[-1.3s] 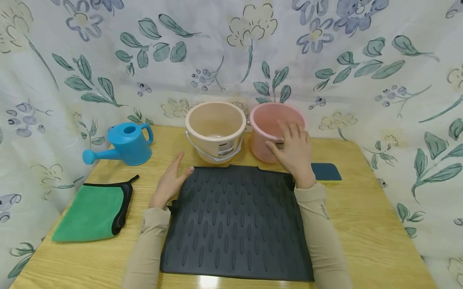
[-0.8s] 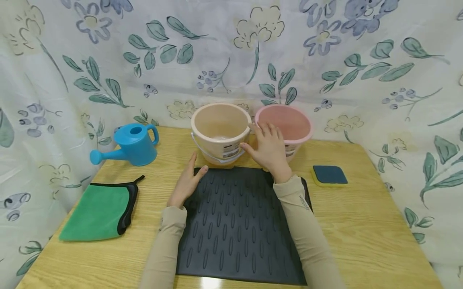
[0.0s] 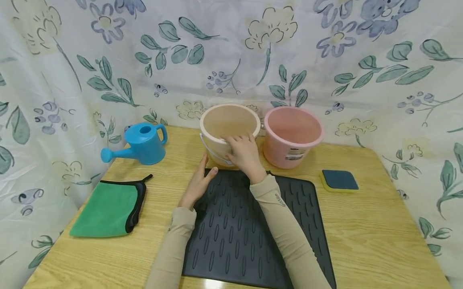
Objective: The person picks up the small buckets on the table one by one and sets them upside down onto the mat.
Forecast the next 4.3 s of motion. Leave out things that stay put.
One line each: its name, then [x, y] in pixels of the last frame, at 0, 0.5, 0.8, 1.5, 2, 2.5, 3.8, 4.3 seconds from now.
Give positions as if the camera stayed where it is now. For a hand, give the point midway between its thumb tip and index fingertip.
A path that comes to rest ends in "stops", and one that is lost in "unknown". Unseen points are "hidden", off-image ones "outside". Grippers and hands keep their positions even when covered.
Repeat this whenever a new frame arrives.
cream plastic bucket: [229, 135] [230, 135] [229, 137] [229, 134] [228, 133] [223, 134] [211, 141] [211, 146]
left hand: [207, 159] [207, 158] [207, 157] [199, 153] [197, 149] [195, 149] [199, 152] [211, 157]
right hand: [220, 145] [221, 143] [221, 142] [221, 137] [223, 136] [228, 135] [228, 147] [231, 148]

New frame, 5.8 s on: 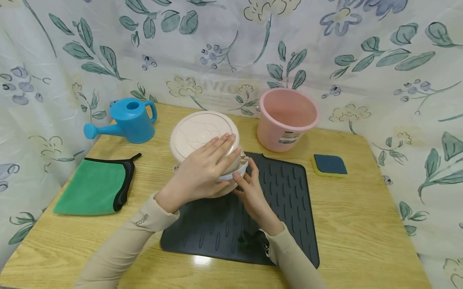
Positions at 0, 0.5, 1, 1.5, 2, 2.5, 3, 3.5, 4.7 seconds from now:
cream plastic bucket: [207, 150] [213, 160] [213, 167] [212, 167] stops
left hand: [230, 166] [235, 177] [231, 180] [229, 182] [226, 183] [229, 181] [252, 175] [266, 163] [263, 142]
right hand: [238, 164] [239, 179] [238, 185] [235, 190] [226, 196] [241, 191] [250, 190] [260, 187] [295, 153]

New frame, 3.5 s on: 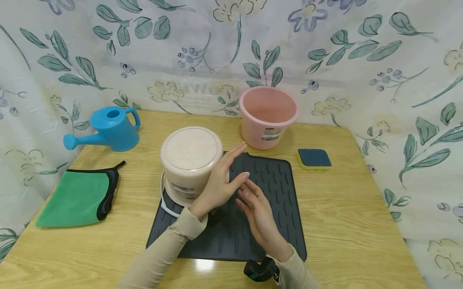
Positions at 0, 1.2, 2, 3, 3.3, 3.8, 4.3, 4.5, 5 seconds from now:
pink plastic bucket: [267, 117] [267, 117] [267, 117] [267, 117] [270, 122] [273, 124] [273, 121] [273, 119] [272, 117]
left hand: [243, 160] [244, 141] [244, 136] [245, 132] [243, 131] [244, 127] [244, 123] [243, 122] [245, 118]
right hand: [241, 185] [274, 149] [271, 126] [254, 118] [259, 115] [269, 110] [279, 108] [279, 107] [289, 110]

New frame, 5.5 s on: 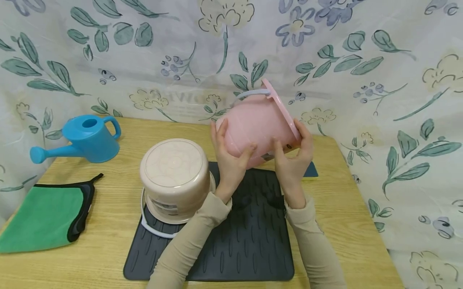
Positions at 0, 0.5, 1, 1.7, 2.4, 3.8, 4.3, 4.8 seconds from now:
pink plastic bucket: [259, 127] [261, 122] [268, 122] [279, 125] [276, 131] [257, 164] [261, 177] [254, 188]
left hand: [237, 130] [243, 130] [244, 132] [267, 142] [273, 149] [281, 175] [282, 189] [275, 193]
right hand: [280, 128] [284, 134] [294, 139] [299, 142] [296, 148] [280, 179] [276, 195] [272, 205]

